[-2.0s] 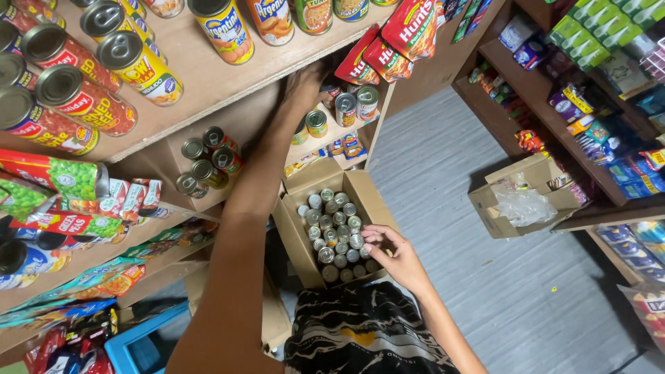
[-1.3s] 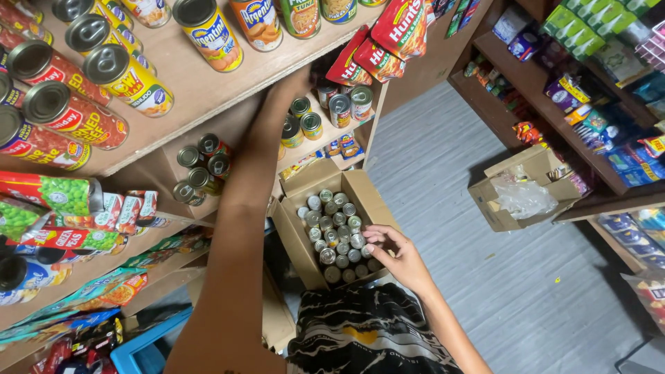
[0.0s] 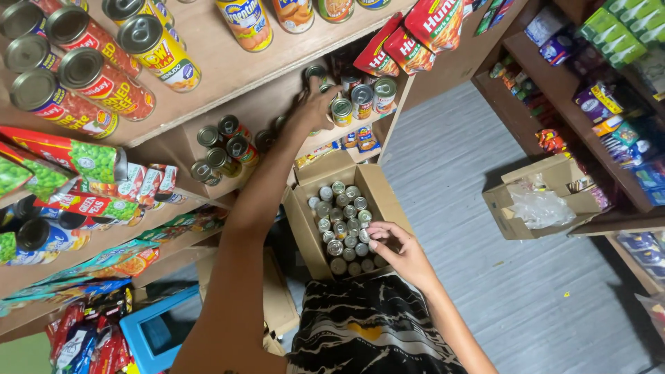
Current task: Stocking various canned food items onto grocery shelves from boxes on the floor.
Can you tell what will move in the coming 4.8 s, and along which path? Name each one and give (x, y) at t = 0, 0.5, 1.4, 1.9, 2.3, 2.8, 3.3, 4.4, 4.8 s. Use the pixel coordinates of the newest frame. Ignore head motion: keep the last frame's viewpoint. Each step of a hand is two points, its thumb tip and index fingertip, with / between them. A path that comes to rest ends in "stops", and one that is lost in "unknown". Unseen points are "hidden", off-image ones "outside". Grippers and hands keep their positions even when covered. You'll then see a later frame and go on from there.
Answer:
left hand: (330, 131)/(341, 86) (343, 126)/(345, 96) (343, 130)/(349, 95) (294, 179)/(276, 149) (258, 162)/(235, 139) (241, 180)/(209, 162) (149, 228)/(132, 214) (143, 207)/(135, 202) (121, 233)/(88, 219)
right hand: (371, 244)/(368, 227) (368, 240)/(366, 224) (362, 170)/(364, 158) (347, 125)/(356, 98) (339, 123)/(350, 96) (288, 163)/(283, 147) (165, 271)/(151, 259) (157, 245)/(135, 216) (161, 248)/(140, 215)

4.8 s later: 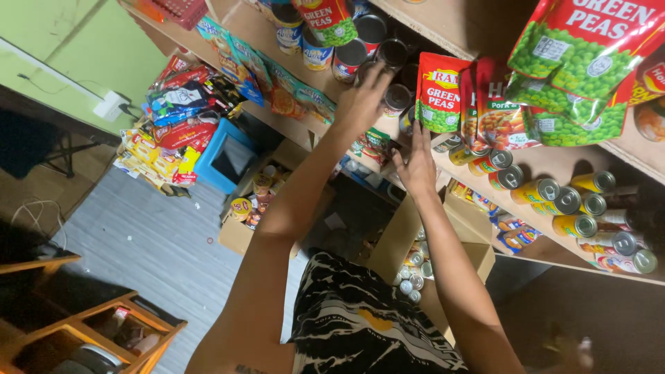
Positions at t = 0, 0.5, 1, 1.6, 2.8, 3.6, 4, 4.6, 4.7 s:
dark red-labeled can with silver lid: (617, 219) (617, 219) (617, 219) (617, 219) (617, 219) (617, 219) (617, 219) (644, 201) (642, 200)
wide yellow-labeled pull-tab can: (560, 201) (560, 201) (560, 201) (588, 203) outside stops
left hand: (384, 110)/(388, 78) (395, 144)/(398, 113) (470, 218)/(474, 195) (551, 184)/(551, 176) (572, 212)/(599, 189) (618, 209)/(633, 173) (624, 162)/(626, 152) (645, 216)/outside (639, 224)/outside
right hand: (395, 152)/(420, 119) (418, 180)/(425, 158) (503, 247)/(508, 235) (565, 208)/(595, 185) (597, 296)/(632, 285) (601, 309)/(628, 298) (603, 311)/(626, 301) (601, 303)/(623, 293) (601, 302)/(622, 292)

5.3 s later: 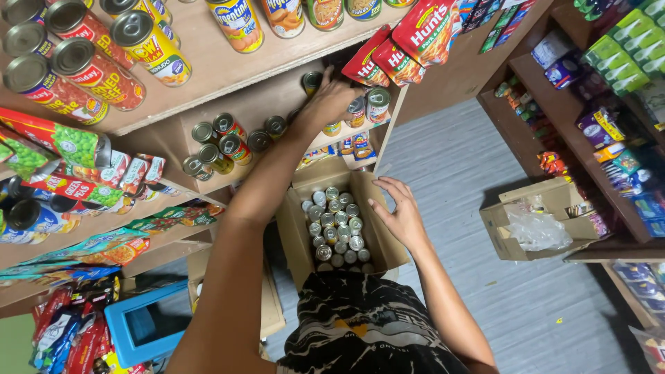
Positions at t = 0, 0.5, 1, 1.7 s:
left hand: (350, 120)/(365, 91) (346, 96)/(347, 79) (343, 97)/(340, 57) (349, 118)/(364, 94)

